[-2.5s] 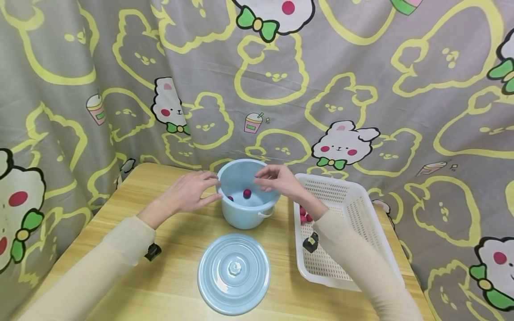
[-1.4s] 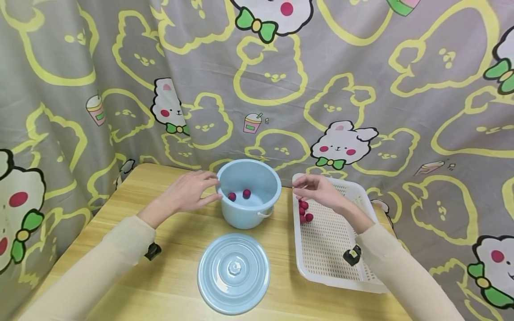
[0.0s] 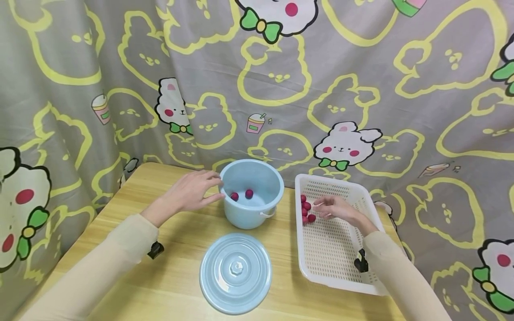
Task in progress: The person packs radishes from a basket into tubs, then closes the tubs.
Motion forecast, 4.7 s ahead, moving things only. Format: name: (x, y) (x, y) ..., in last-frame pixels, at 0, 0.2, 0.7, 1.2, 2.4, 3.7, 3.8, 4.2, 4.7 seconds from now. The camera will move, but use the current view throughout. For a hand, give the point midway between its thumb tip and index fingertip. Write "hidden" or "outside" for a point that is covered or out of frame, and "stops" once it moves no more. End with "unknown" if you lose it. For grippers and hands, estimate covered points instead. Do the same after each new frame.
small red radish: (312, 218) (312, 218) (312, 218) (311, 218) (317, 214) (309, 187) (307, 186) (297, 181) (280, 180)
right hand: (316, 207) (315, 210) (313, 215) (313, 216) (320, 215) (311, 187) (309, 186) (298, 181) (282, 179)

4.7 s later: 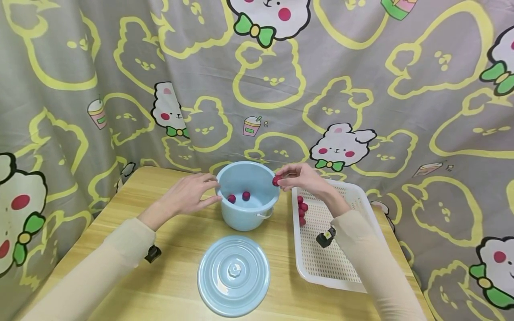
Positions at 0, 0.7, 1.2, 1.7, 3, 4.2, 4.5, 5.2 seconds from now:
small red radish: (276, 181) (262, 181) (255, 184) (250, 185) (240, 203) hidden hidden hidden
right hand: (278, 180) (263, 180) (255, 183) (250, 185) (243, 188) (274, 179) (286, 180) (310, 185)

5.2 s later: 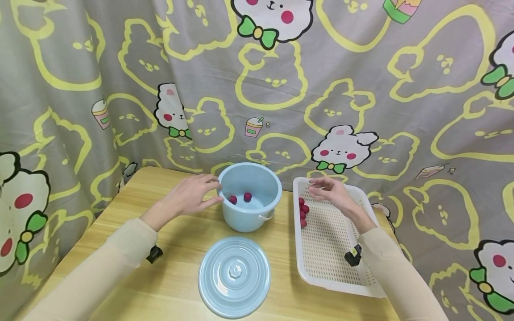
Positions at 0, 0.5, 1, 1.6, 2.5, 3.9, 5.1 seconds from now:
small red radish: (305, 209) (305, 209) (305, 209) (305, 209) (306, 209) (312, 204) (304, 189)
right hand: (311, 187) (312, 196) (310, 201) (307, 205) (306, 210) (314, 205) (307, 189)

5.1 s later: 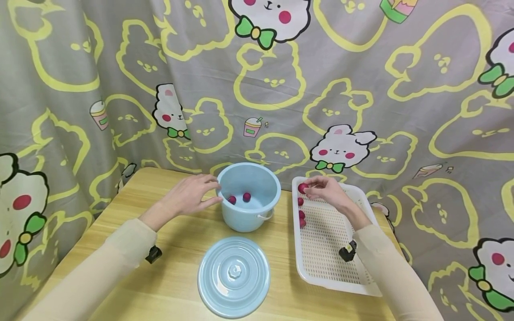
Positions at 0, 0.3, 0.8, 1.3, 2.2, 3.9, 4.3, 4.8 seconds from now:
small red radish: (303, 188) (298, 185) (288, 181) (275, 180) (257, 183) (241, 206) stops
right hand: (306, 189) (301, 185) (290, 181) (277, 180) (259, 183) (245, 190) (248, 186) (264, 182)

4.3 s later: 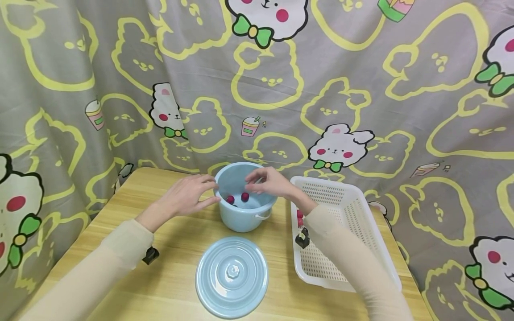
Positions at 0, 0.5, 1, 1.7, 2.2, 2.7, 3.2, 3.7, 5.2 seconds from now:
right hand: (246, 186) (262, 182) (282, 178) (304, 181) (307, 186) (306, 190) (304, 197) (301, 199) (297, 204)

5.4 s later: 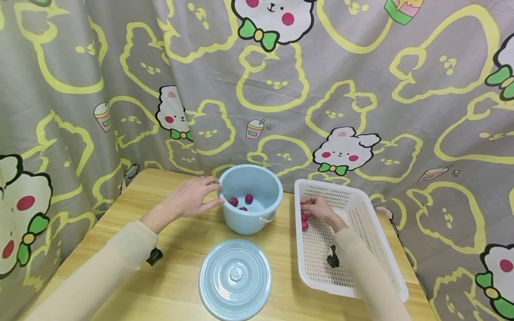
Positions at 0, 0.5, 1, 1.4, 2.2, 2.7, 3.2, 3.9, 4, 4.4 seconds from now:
small red radish: (303, 203) (307, 202) (309, 196) (309, 193) (301, 183) (291, 179) (279, 175) (262, 181) (260, 181) (253, 184)
right hand: (302, 207) (307, 204) (311, 198) (310, 194) (301, 184) (290, 180) (278, 176) (261, 181) (258, 183) (252, 186)

